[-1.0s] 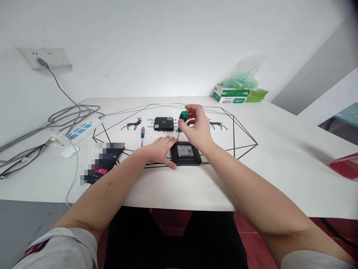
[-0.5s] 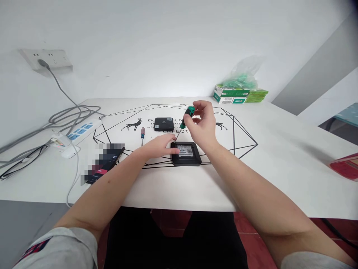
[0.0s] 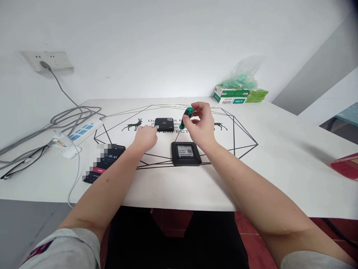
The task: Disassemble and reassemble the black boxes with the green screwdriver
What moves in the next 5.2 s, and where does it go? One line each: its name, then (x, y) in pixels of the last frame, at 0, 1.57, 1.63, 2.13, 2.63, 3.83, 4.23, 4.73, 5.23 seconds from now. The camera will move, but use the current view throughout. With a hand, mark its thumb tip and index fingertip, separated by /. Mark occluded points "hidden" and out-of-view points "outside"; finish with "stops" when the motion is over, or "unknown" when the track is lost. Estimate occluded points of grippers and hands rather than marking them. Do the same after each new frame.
green screwdriver: (185, 120) (177, 131) (177, 131) (175, 131) (178, 130) (177, 129) (176, 130) (179, 128) (180, 125)
black box cover with label: (186, 152) (182, 147) stops
black box shell: (186, 163) (183, 155) stops
left hand: (155, 135)/(155, 138) (180, 159)/(176, 143) (180, 159)/(176, 141) (180, 159)/(176, 138) (180, 159)/(178, 140) (180, 159)/(177, 138) stops
right hand: (185, 118)/(191, 107) (171, 127)/(178, 122) (172, 126)/(176, 122) (178, 121)/(171, 125) (174, 127)/(177, 119) (181, 126)/(172, 119) (176, 126)/(173, 121) (176, 124)/(179, 115) (177, 123)/(181, 113)

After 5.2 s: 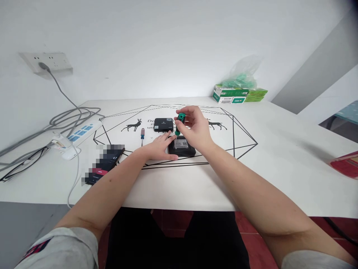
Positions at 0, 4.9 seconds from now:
right hand: (176, 123)/(180, 114) (177, 130)/(171, 122)

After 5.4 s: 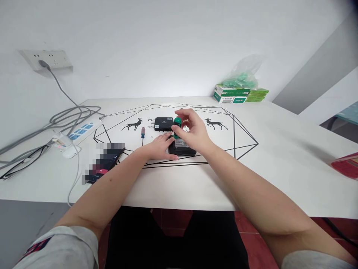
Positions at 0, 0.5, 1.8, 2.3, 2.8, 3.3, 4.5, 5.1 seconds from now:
green screwdriver: (177, 129) (180, 125) (203, 138) (200, 136) stops
small red and blue screwdriver: hidden hidden (142, 128) (154, 127) (155, 125) (156, 125) (159, 137) (139, 126)
black box cover with label: (182, 146) (182, 146) (181, 144) (180, 145) (174, 145) stops
black box shell: (183, 155) (183, 155) (182, 154) (178, 154) (169, 153) (169, 153) (175, 155) (170, 153)
left hand: (179, 159)/(176, 141) (179, 160)/(176, 137) (147, 127)/(145, 131) (156, 119)/(150, 118) (157, 120)/(148, 116) (160, 124)/(153, 111) (166, 137)/(160, 126) (145, 134)/(145, 123)
right hand: (174, 127)/(174, 115) (177, 123)/(180, 111) (195, 135)/(194, 132) (180, 159)/(173, 137) (171, 159)/(167, 137) (171, 159)/(167, 136) (178, 161)/(167, 138) (170, 158)/(162, 138)

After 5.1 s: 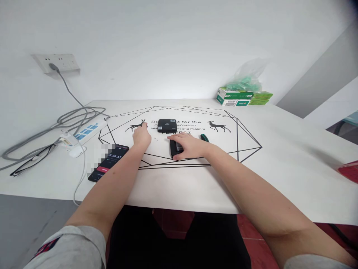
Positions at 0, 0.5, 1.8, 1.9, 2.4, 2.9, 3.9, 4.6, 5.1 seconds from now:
small red and blue screwdriver: (143, 127) (141, 136) stops
black box cover with label: (178, 147) (178, 146) (185, 137) (186, 142) (178, 152) (177, 164) stops
black box shell: (173, 154) (177, 151) (184, 153) (182, 152) (175, 142) (177, 146) (178, 149) (178, 147) (179, 143)
green circuit board: hidden hidden (184, 149) (181, 146) (186, 148) (177, 142) hidden (182, 141) (179, 130)
left hand: (149, 135)/(148, 125) (177, 154)/(178, 134) (177, 159)/(177, 129) (176, 156)/(178, 135) (170, 149)/(166, 150) (173, 148)/(175, 136) (174, 150)/(173, 129) (173, 142)/(175, 135) (163, 129)/(170, 126)
right hand: (173, 159)/(166, 140) (175, 160)/(168, 141) (180, 142)/(173, 130) (183, 138)/(175, 129) (186, 144)/(179, 139) (193, 170)/(191, 160) (172, 143)/(169, 143) (176, 139)/(172, 137) (197, 134)/(201, 129)

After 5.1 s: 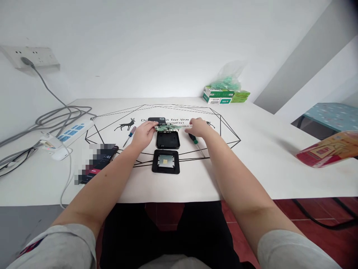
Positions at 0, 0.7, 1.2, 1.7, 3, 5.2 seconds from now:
green screwdriver: (193, 138) (193, 138) hidden hidden (161, 132) (166, 134)
green circuit board: (167, 128) (170, 130) (191, 132) (186, 137) (194, 141) (194, 141)
left hand: (153, 128)/(159, 125) (155, 129)/(161, 125) (165, 147)/(163, 141) (163, 148)/(160, 141) (164, 170)/(161, 158) (162, 166)/(163, 138)
right hand: (185, 131)/(188, 127) (191, 126)/(194, 127) (193, 126)/(193, 122) (188, 132)/(190, 129) (158, 132)/(156, 120) (162, 132)/(165, 124)

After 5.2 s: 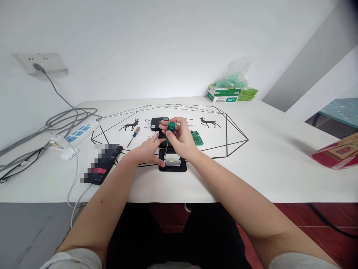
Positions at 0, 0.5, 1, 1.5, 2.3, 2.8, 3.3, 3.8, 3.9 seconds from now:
left hand: (166, 166)/(167, 137) (167, 164)/(163, 140) (167, 163)/(163, 141) (168, 160)/(166, 142) (164, 155)/(164, 158) (162, 152)/(162, 155) (150, 133)/(152, 136) (165, 169)/(169, 152) (165, 169)/(169, 154)
right hand: (166, 132)/(168, 123) (174, 129)/(167, 124) (171, 129)/(170, 121) (171, 129)/(172, 122) (169, 132)/(167, 122) (175, 127)/(176, 117) (173, 129)/(173, 120) (167, 137)/(166, 126) (166, 138)/(164, 128)

